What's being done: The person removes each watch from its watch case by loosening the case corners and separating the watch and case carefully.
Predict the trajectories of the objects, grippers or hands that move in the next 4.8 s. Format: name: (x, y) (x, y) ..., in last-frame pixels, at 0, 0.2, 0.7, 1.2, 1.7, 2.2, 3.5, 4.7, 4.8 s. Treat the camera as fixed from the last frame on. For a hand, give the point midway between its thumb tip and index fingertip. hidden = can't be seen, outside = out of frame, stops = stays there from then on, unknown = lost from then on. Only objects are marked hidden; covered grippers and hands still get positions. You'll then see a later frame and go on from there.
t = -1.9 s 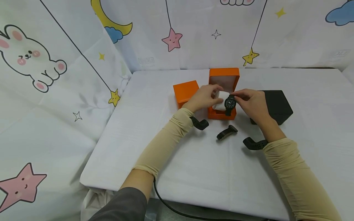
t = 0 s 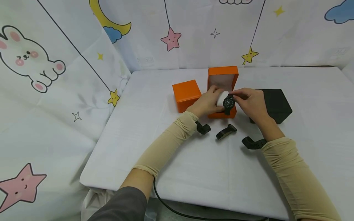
black round-faced watch: (228, 104) (228, 104) (228, 104) (234, 100) (241, 96) (238, 98) stops
left hand: (226, 99) (226, 101) (225, 105) (228, 100) (222, 74) (219, 76) (218, 75) (218, 79) (218, 79)
right hand: (234, 94) (233, 94) (234, 94) (240, 90) (246, 86) (243, 88) stops

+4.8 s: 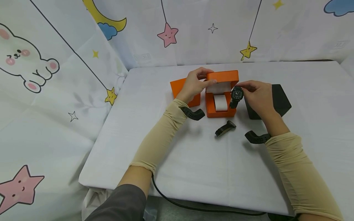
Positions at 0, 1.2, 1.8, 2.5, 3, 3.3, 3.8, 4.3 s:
black round-faced watch: (237, 95) (231, 101) (234, 115) (233, 119) (229, 118) (232, 119) (238, 125) (245, 132)
right hand: (241, 85) (234, 94) (234, 113) (235, 120) (236, 115) (238, 117) (244, 117) (246, 123)

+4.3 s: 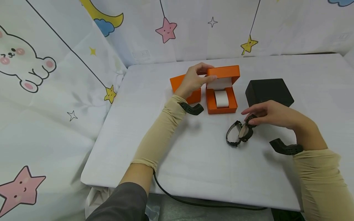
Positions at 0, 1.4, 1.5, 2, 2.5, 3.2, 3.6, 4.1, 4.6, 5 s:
left hand: (217, 72) (217, 72) (217, 72) (218, 77) (217, 80) (217, 86) (217, 89) (217, 91) (217, 91) (216, 96)
right hand: (247, 120) (239, 125) (240, 125) (243, 124) (244, 124) (243, 123) (242, 124) (241, 125) (240, 126) (239, 129)

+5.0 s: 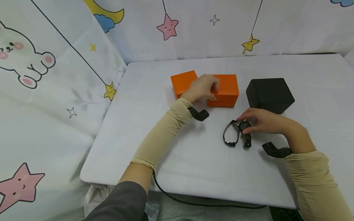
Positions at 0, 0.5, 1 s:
right hand: (240, 128) (242, 125) (245, 119)

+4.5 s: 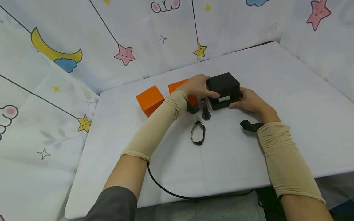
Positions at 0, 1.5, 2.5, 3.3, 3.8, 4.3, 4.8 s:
black watch box: (223, 91) (223, 90) (223, 89) (223, 88) (222, 87) (221, 85) (221, 84)
left hand: (216, 86) (215, 82) (213, 76) (214, 75) (211, 73) (209, 69) (207, 64)

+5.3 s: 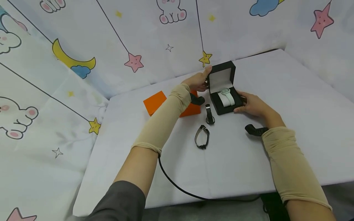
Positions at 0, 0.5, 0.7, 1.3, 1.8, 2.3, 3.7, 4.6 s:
left hand: (210, 71) (215, 87) (222, 90) (228, 93) (227, 90) (228, 92) (230, 94) (230, 90)
right hand: (236, 100) (235, 100) (235, 100) (236, 100) (235, 99) (234, 99) (235, 89) (234, 88)

